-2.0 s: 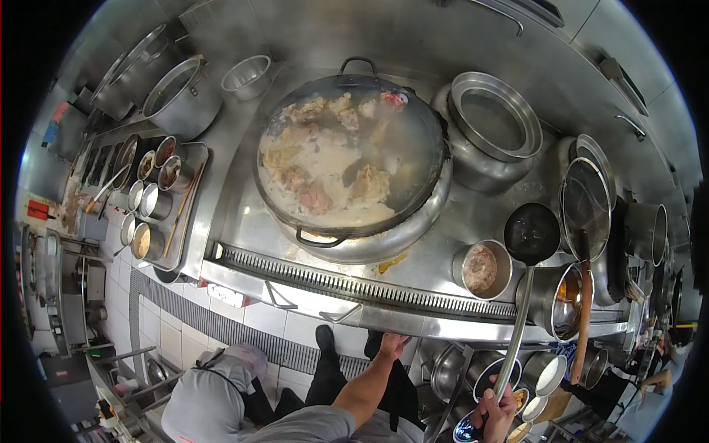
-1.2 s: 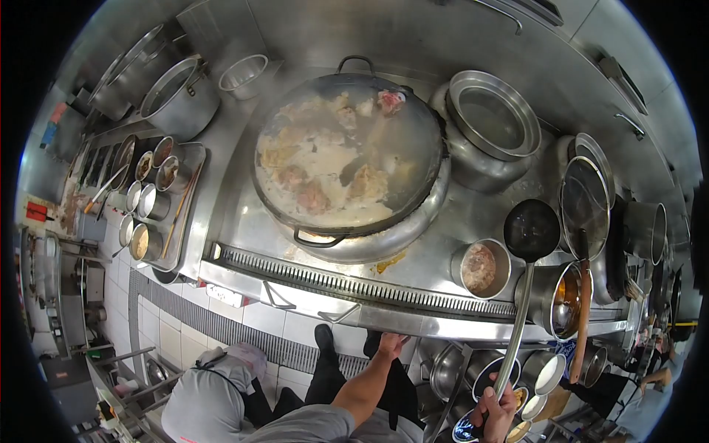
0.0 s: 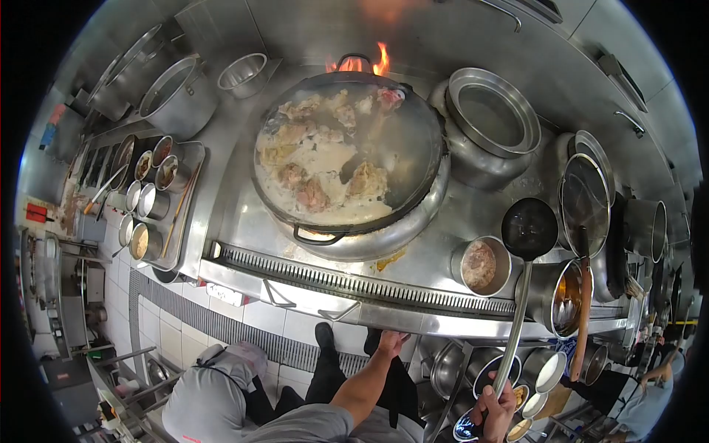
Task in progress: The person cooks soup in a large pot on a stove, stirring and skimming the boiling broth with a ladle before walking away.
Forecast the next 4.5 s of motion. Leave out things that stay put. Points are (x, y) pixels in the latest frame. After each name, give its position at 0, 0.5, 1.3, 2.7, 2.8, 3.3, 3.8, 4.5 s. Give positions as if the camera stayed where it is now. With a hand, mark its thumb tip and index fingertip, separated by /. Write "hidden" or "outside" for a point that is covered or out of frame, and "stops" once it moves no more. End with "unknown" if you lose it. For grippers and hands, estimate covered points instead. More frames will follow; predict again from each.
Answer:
long-handled metal ladle: (524, 290) (524, 289) (523, 288) (525, 285) (524, 285) (524, 286) (524, 287) (506, 275)
left hand: (398, 324)/(400, 322) (399, 324)/(399, 321) (402, 333)/(399, 322) (401, 339)/(400, 322) (401, 338)/(399, 322) (401, 329)/(399, 321) (399, 325)/(399, 321) (368, 346)/(366, 337)
right hand: (492, 386)/(493, 387) (493, 385)/(492, 399) (489, 387)/(492, 382) (491, 384)/(494, 386) (491, 384)/(493, 386) (491, 384)/(493, 385) (490, 385)/(493, 385) (463, 390)/(470, 374)

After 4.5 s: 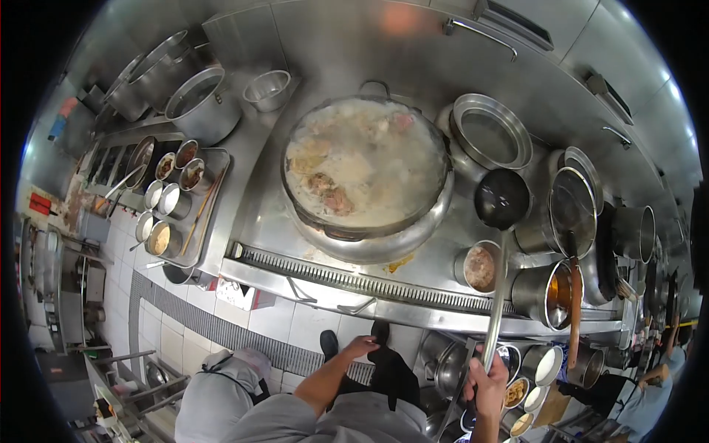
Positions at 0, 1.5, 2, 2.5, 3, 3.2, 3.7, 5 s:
long-handled metal ladle: (503, 264) (333, 228) (363, 246) (491, 338) (497, 317) (462, 301) (429, 262) (363, 253)
left hand: (377, 346)/(375, 338) (286, 365)/(285, 360) (285, 361)/(285, 356) (292, 349)/(290, 342) (290, 351)/(288, 345) (291, 353)/(289, 347) (285, 358)/(283, 353) (290, 359)/(287, 354)
right hand: (474, 362)/(478, 350) (338, 298)/(342, 300) (400, 328)/(381, 323) (472, 396)/(467, 391) (461, 395)/(462, 389) (448, 391)/(446, 382) (444, 354)/(444, 351) (398, 358)/(408, 347)

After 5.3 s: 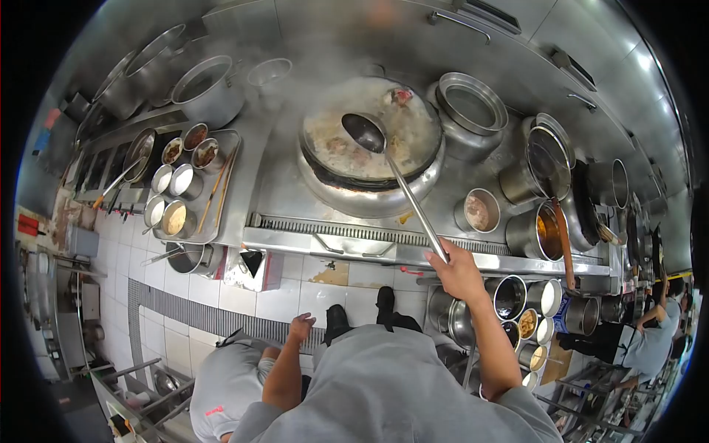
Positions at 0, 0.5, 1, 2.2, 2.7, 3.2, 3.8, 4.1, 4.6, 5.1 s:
long-handled metal ladle: (399, 177) (398, 179) (366, 144) (359, 159) (369, 163) (399, 169) (395, 193) (407, 165) (413, 169) (415, 197)
right hand: (434, 257)/(437, 247) (430, 253)/(435, 243) (411, 210)/(416, 194) (422, 225)/(421, 207) (415, 236)/(418, 218) (448, 241)/(450, 222) (442, 268)/(446, 253) (435, 239)/(438, 226) (438, 246)/(441, 238) (455, 275)/(457, 260)

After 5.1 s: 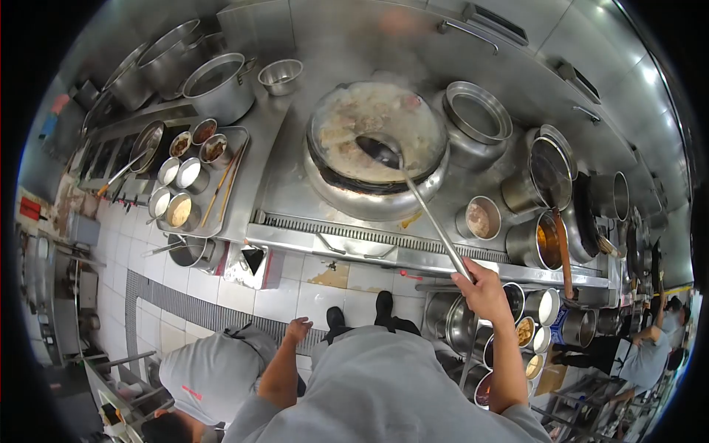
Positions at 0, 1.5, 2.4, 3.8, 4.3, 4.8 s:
long-handled metal ladle: (419, 199) (427, 206) (386, 203) (394, 184) (498, 263) (506, 242)
left hand: (310, 323)/(310, 320) (305, 333)/(301, 329) (304, 331)/(303, 328) (281, 343)/(282, 340) (288, 332)/(289, 323) (285, 334)/(285, 328)
right hand: (455, 277)/(457, 263) (460, 265)/(451, 263) (414, 264)/(411, 269) (427, 225)/(407, 225) (503, 295)/(491, 294) (485, 305)/(481, 309)

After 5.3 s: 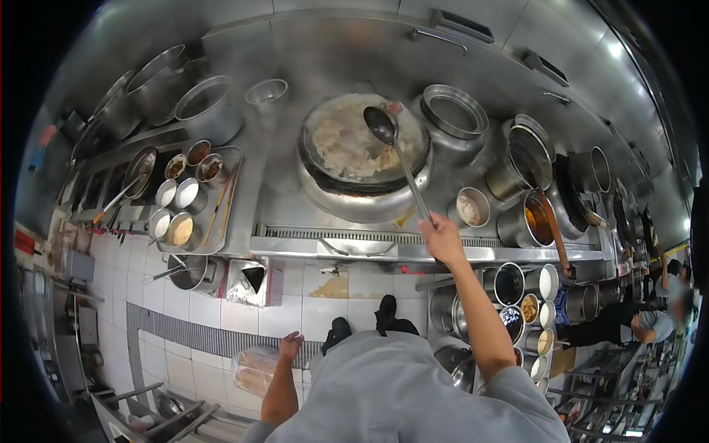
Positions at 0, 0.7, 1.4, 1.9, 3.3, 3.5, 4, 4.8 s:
long-handled metal ladle: (405, 167) (382, 162) (380, 167) (397, 192) (396, 197) (377, 185) (362, 189) (411, 194)
left hand: (301, 338)/(298, 335) (304, 352)/(302, 347) (303, 359)/(301, 356) (299, 331)/(297, 328) (302, 346)/(299, 343) (302, 346)/(301, 343) (300, 353)/(298, 350) (300, 345)/(298, 342)
right hand: (421, 225)/(423, 224) (406, 214)/(410, 209) (418, 239)/(420, 225) (423, 256)/(427, 250) (428, 265)/(426, 266) (411, 249)/(410, 250) (410, 249)/(413, 235) (454, 260)/(457, 250)

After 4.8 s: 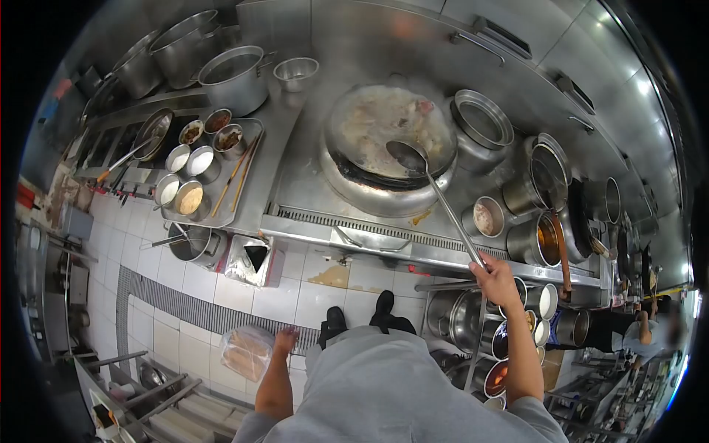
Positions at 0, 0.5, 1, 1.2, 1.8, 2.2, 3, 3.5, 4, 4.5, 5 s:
long-handled metal ladle: (440, 196) (433, 199) (419, 193) (406, 191) (419, 172) (504, 232) (463, 198) (440, 138) (454, 134) (458, 147) (462, 147)
left hand: (297, 331)/(295, 328) (300, 334)/(297, 332) (301, 332)/(300, 331) (301, 335)/(300, 335) (294, 342)/(294, 341) (292, 334)/(293, 330) (296, 336)/(294, 332) (290, 343)/(289, 337) (308, 363)/(305, 358) (310, 337)/(307, 334) (308, 341)/(308, 340)
right hand: (473, 267)/(475, 257) (468, 265)/(464, 263) (446, 245)/(445, 254) (430, 234)/(428, 242) (455, 221)/(437, 222) (517, 269)/(506, 268) (475, 270)/(473, 268) (454, 200)/(460, 195) (463, 172)/(466, 174) (468, 191)/(472, 186) (476, 196)/(482, 190)

